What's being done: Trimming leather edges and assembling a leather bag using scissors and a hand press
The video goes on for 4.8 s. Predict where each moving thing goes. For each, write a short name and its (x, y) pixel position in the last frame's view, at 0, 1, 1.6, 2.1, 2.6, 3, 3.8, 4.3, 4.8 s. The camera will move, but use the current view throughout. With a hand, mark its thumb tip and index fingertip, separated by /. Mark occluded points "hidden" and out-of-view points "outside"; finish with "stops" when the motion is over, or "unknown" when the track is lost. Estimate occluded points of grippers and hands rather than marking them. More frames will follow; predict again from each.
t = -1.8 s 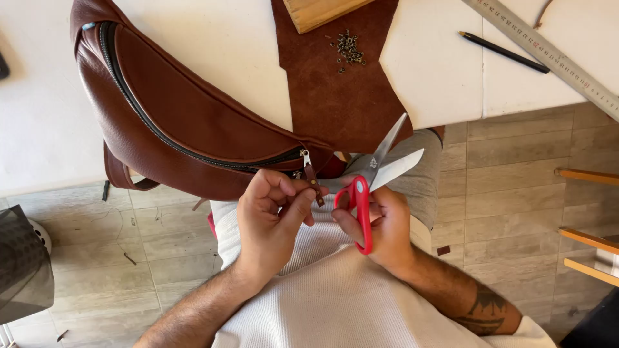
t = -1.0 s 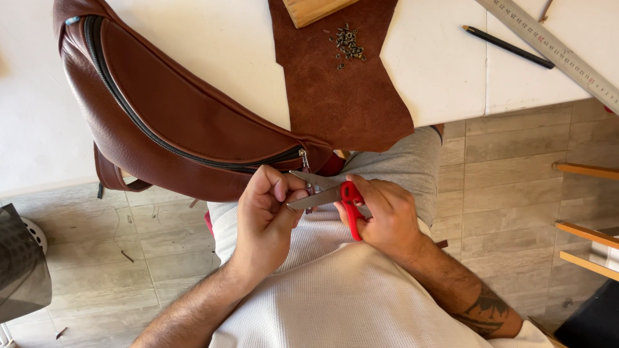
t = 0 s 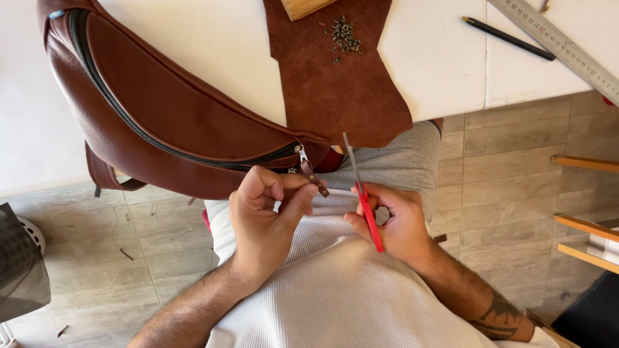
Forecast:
red-handled scissors: (363, 195) (359, 200) (479, 80) (483, 62) (489, 69) stops
brown leather belt bag: (160, 114) (161, 114) (158, 103) (95, 114) outside (54, 79) (62, 71) (77, 70) (69, 86)
left hand: (315, 186)/(284, 201) (312, 184)/(286, 200) (268, 135)/(244, 118) (113, 52)/(71, 20) outside outside (61, 118)/outside outside outside
right hand: (346, 214)/(352, 188) (342, 228)/(346, 204) (491, 134)/(508, 99) (497, 95)/(501, 82) (224, 94)/(239, 78) outside (233, 38)/(222, 13) (246, 65)/(223, 23) (265, 85)/(249, 52)

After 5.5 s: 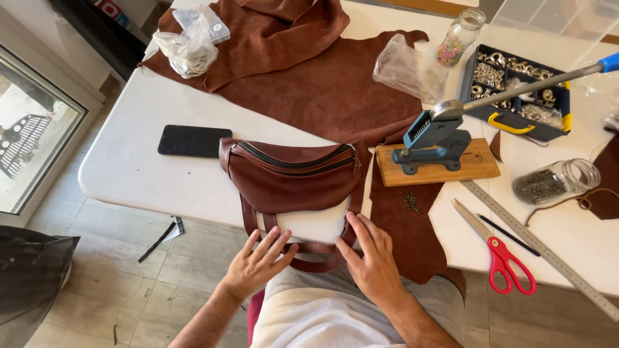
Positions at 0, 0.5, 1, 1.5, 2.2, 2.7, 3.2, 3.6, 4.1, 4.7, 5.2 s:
red-handled scissors: (494, 244) (494, 244) (494, 244) (494, 244) (496, 242) (495, 259) outside (384, 343) (365, 303) (361, 296) (362, 296)
brown leather belt bag: (292, 176) (294, 174) (301, 143) (298, 138) (289, 150) stops
left hand: (282, 251)/(296, 246) (287, 261)/(279, 220) (291, 240)/(289, 203) (280, 198)/(292, 178) (370, 256)/(369, 269) (370, 255)/(367, 268) (367, 260)/(365, 268) (370, 257)/(369, 260) stops
right hand: (351, 245)/(337, 238) (374, 211)/(362, 193) (354, 204)/(350, 184) (356, 247)/(366, 223) (506, 263)/(510, 246) (513, 286)/(511, 252) outside/(376, 335) outside (357, 309)/(354, 298) (350, 299)/(353, 291) (350, 296)/(354, 291)

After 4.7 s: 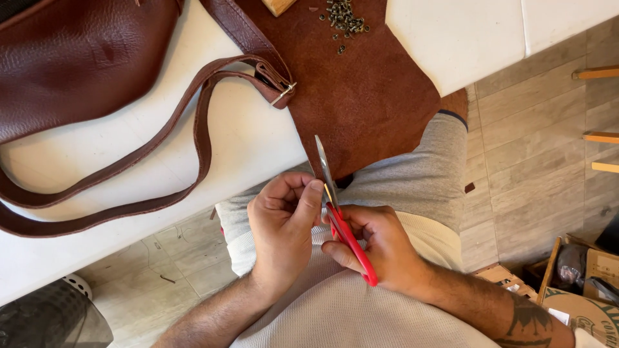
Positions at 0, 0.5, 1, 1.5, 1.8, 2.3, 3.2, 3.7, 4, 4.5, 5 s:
brown leather belt bag: (73, 53) (73, 53) (73, 53) (73, 53) (73, 53) (73, 53) (73, 53) (73, 53) (73, 53) (51, 36) (52, 30)
thin brown leather strip: hidden hidden hidden hidden hidden hidden hidden (311, 163) (303, 154) (303, 154) (300, 129)
left hand: (315, 181)/(320, 191) (316, 181)/(319, 192) (317, 181)/(318, 195) (316, 181)/(318, 194) (318, 180)/(318, 194) (321, 184)/(320, 196) (323, 188)/(324, 197) (322, 189)/(321, 199) (326, 199)/(314, 206) (220, 87)/(225, 119) (303, 142)/(293, 120)
right hand: (323, 247)/(322, 230) (320, 248)/(322, 233) (323, 250)/(330, 238) (327, 252)/(332, 242) (326, 252)/(331, 242) (324, 242)/(327, 232) (324, 236)/(343, 237) (325, 232)/(333, 231) (328, 232)/(337, 234) (328, 231)/(333, 228) (328, 232)/(332, 227)

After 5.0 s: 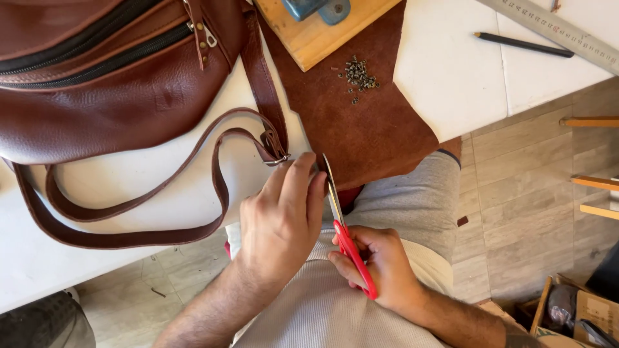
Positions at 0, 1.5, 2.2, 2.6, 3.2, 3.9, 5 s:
red-handled scissors: (340, 227) (337, 213) (335, 201) (334, 189) (331, 176) (328, 166) (320, 150)
thin brown leather strip: (320, 166) (318, 168) (319, 166) (319, 164) (321, 164) (318, 161) (312, 152)
left hand: (320, 176)/(312, 157) (315, 175)/(301, 189) (316, 175)/(305, 188) (316, 177)/(309, 188) (318, 178)/(308, 191) (314, 180)/(293, 199) (310, 186)/(293, 201)
right hand: (331, 255)/(335, 250) (329, 245)/(336, 244) (326, 234)/(334, 234) (321, 230)/(330, 222) (319, 218)/(335, 221) (317, 210)/(335, 217) (312, 194)/(324, 204)

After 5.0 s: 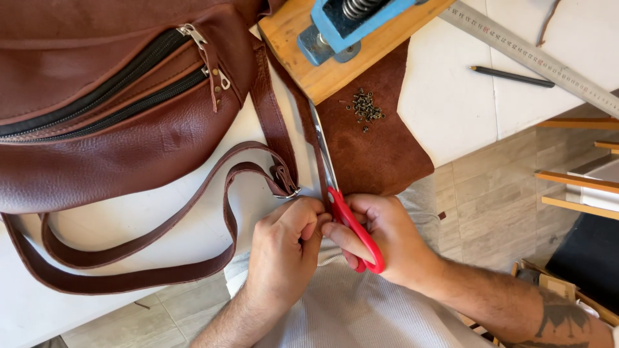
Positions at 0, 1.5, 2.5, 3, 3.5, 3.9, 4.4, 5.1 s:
red-handled scissors: (334, 192) (376, 143) (472, 129) (476, 95) (492, 113) stops
thin brown leather strip: (322, 189) (310, 205) (316, 229) (306, 290) (379, 303) (379, 321) (385, 344) (371, 330)
left hand: (318, 218)/(304, 237) (319, 220)/(302, 239) (322, 251)/(322, 235) (322, 307)/(336, 298) (387, 292)/(385, 295) (376, 337)/(378, 331) outside (366, 344)/(351, 334)
right hand: (321, 228)/(333, 237) (401, 166)/(423, 144) (478, 181)/(471, 101) (500, 136)/(509, 109) (429, 323)/(422, 293) (385, 335)/(387, 326) outside/(393, 347) (385, 339)/(395, 325)

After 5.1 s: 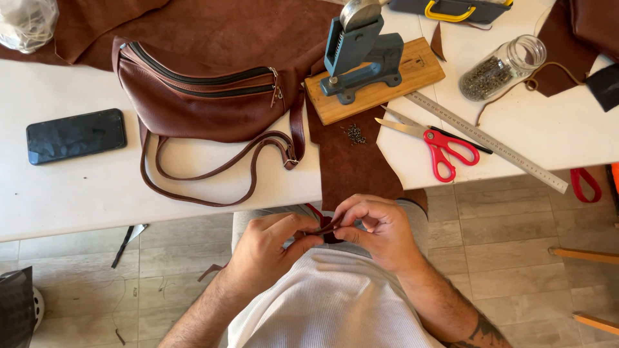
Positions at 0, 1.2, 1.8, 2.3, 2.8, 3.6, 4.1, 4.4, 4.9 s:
thin brown leather strip: (327, 227) (329, 226) (325, 225) (325, 224) (328, 226) (329, 227) (328, 221) (316, 220) (317, 223)
left hand: (321, 240)/(313, 226) (317, 237)/(318, 219) (311, 235)/(316, 222) (310, 232)/(315, 223) (325, 233)/(327, 224) (325, 229)/(328, 231) (322, 229)/(327, 230) (312, 224)/(314, 228) (315, 225)/(314, 233)
right hand: (334, 234)/(344, 231) (339, 223)/(343, 212) (340, 216)/(342, 212) (342, 213)/(346, 210) (334, 222)/(338, 218) (334, 229)/(338, 221) (351, 210)/(353, 205) (436, 159)/(438, 143) (444, 169)/(447, 136)

